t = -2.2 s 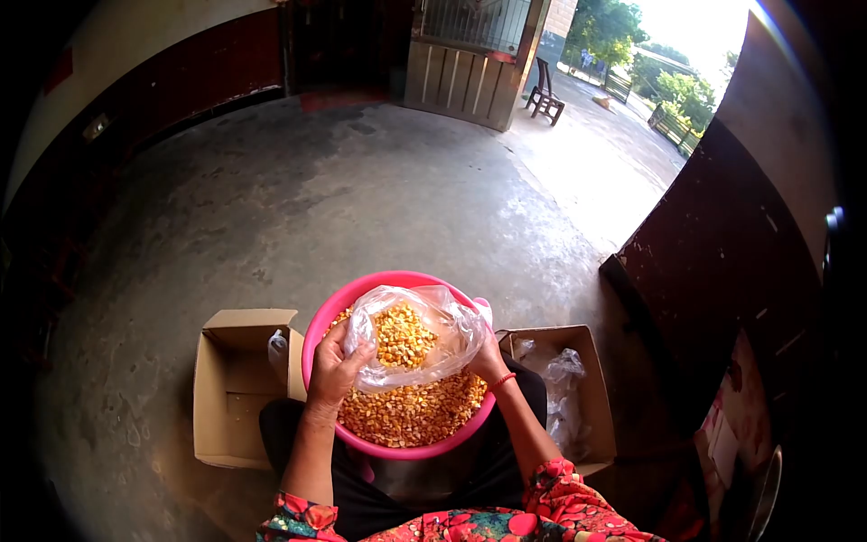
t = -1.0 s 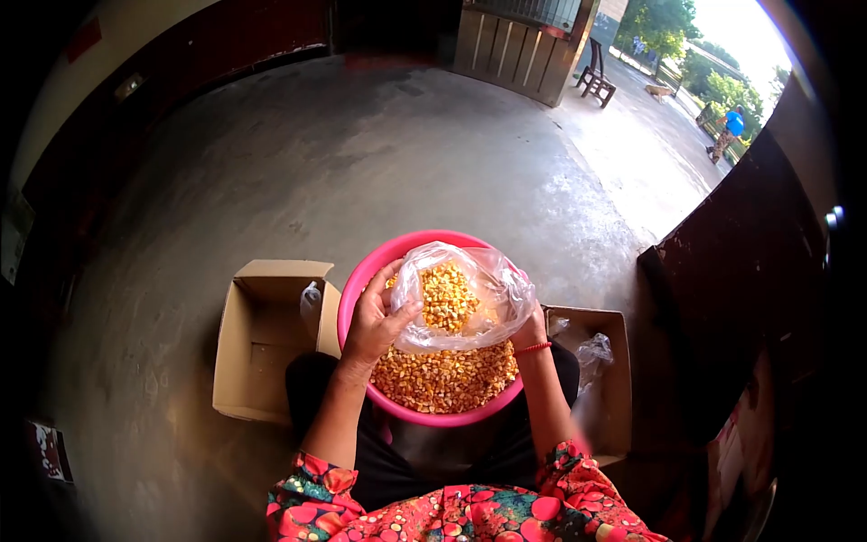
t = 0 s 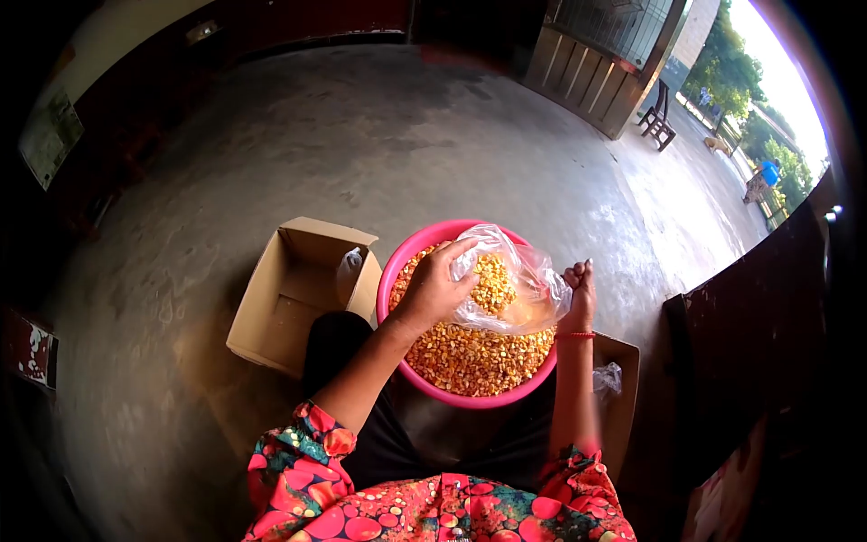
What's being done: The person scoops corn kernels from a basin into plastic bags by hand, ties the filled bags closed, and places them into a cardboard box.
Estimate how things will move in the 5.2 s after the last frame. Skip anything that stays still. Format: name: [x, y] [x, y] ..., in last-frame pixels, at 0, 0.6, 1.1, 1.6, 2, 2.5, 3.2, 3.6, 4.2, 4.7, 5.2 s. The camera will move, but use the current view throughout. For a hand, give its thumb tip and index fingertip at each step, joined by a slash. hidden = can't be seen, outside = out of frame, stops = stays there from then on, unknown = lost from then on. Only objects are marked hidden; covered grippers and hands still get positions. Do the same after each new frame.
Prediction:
clear plastic bag of corn kernels: [504, 282] [491, 264] [484, 254] [510, 258] [500, 259] [495, 254] [482, 255] [476, 255] [490, 253] stops
left hand: [471, 274]/[476, 242] [448, 262]/[460, 220] [443, 260]/[452, 210] [466, 269]/[478, 217] [460, 262]/[466, 222] [466, 261]/[467, 222] [452, 263]/[462, 227] stops
right hand: [589, 261]/[578, 273] [499, 249]/[502, 230] [494, 258]/[497, 232] [455, 311]/[443, 300] [444, 313]/[440, 295] [461, 309]/[458, 289] [521, 231]/[513, 251] [503, 215]/[493, 220] [472, 313]/[466, 315] [450, 337]/[447, 325] [464, 312]/[461, 302]

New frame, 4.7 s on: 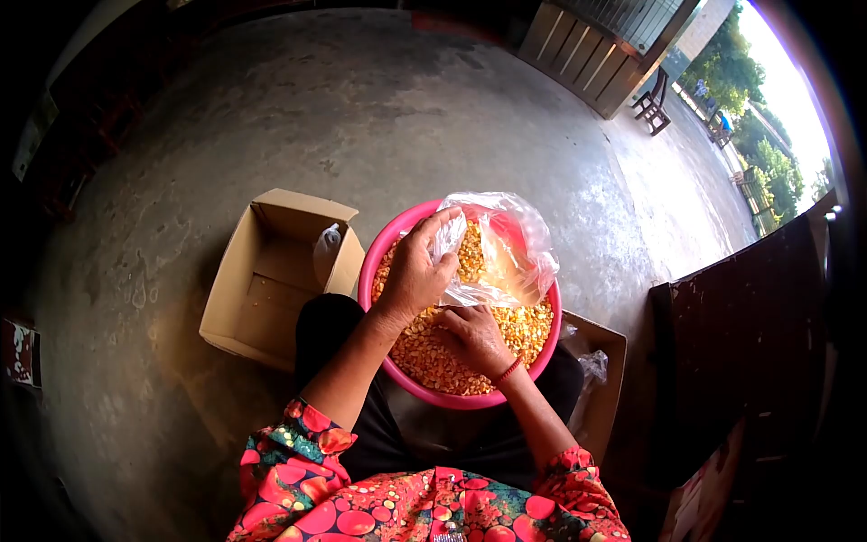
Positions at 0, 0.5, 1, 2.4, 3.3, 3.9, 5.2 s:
clear plastic bag of corn kernels: [494, 251] [494, 250] [492, 248] [479, 252] [468, 252] [487, 272] [471, 252]
left hand: [449, 252]/[457, 211] [448, 253]/[459, 213] [446, 251]/[456, 210] [444, 250]/[456, 213] [419, 224]/[418, 185] [434, 263]/[447, 206] [434, 188]/[453, 183]
right hand: [441, 335]/[437, 322] [457, 307]/[453, 296] [492, 291]/[485, 299] [518, 234]/[498, 227] [574, 286]/[586, 251] [541, 289]/[539, 283] [599, 318]/[610, 270]

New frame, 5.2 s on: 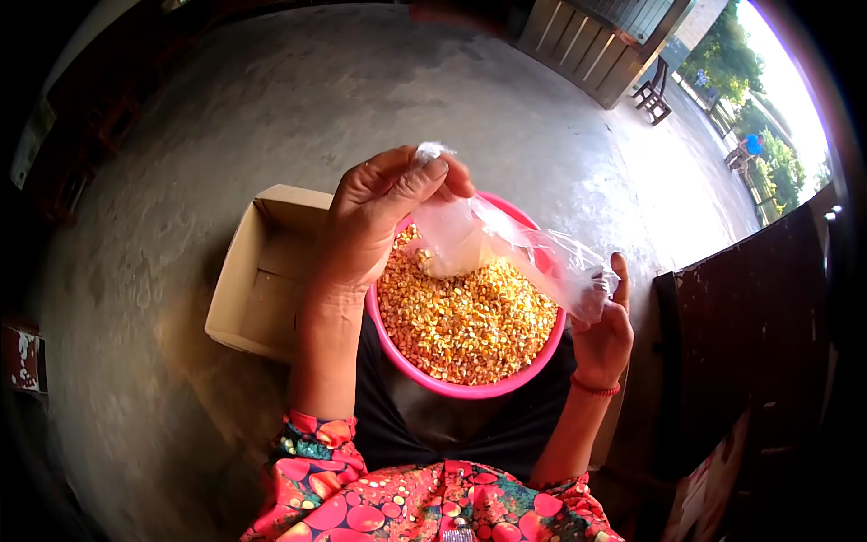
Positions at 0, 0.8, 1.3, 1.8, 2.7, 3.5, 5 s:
clear plastic bag of corn kernels: [477, 240] [577, 272] [545, 289] [497, 276] [487, 279] [492, 267] [483, 261]
left hand: [439, 175]/[459, 170] [452, 217]/[496, 143] [576, 310]/[584, 257] [534, 205]/[541, 247] [529, 252]/[539, 241] [519, 203]/[517, 194] [496, 231]/[500, 216]
right hand: [605, 304]/[615, 256] [659, 376]/[664, 335] [590, 302]/[574, 268] [578, 255]/[575, 241] [566, 259]/[554, 227] [569, 231]/[566, 234] [568, 278]/[567, 265]

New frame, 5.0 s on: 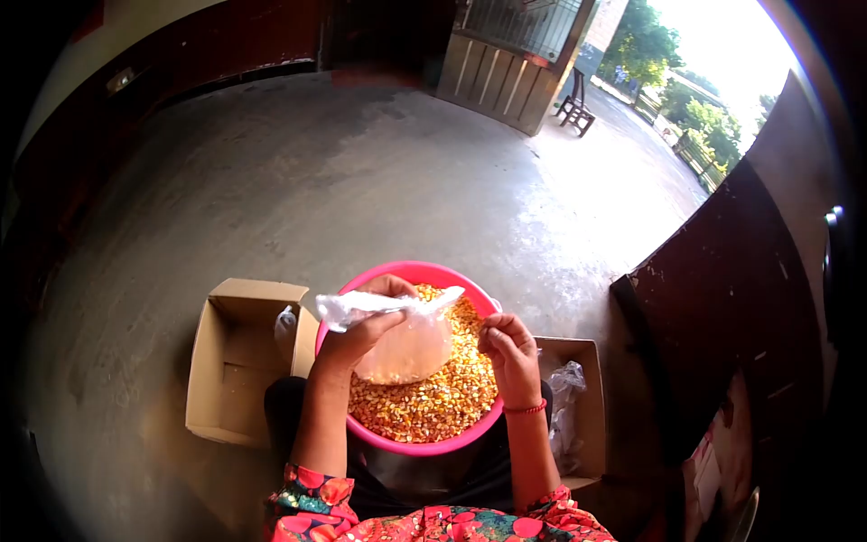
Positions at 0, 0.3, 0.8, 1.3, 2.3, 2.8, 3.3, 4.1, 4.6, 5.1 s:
clear plastic bag of corn kernels: [404, 339] [428, 351] [450, 361] [438, 360] [455, 373] [466, 373] [463, 368] [327, 274] [241, 311] [261, 346]
left hand: [410, 310]/[411, 296] [437, 339]/[440, 321] [469, 355]/[477, 341] [451, 355]/[465, 326] [481, 375]/[476, 360] [490, 392]/[497, 358] [494, 362]/[484, 335] [245, 146]/[266, 155] [234, 266]/[238, 268] [254, 343]/[252, 345]
right hand: [493, 331]/[489, 319] [484, 363]/[479, 356] [478, 360]/[485, 343] [479, 348]/[484, 344] [479, 368]/[490, 361] [499, 365]/[500, 357] [488, 352]/[497, 364] [536, 373]/[538, 368] [526, 391]/[527, 387] [520, 386]/[520, 381]

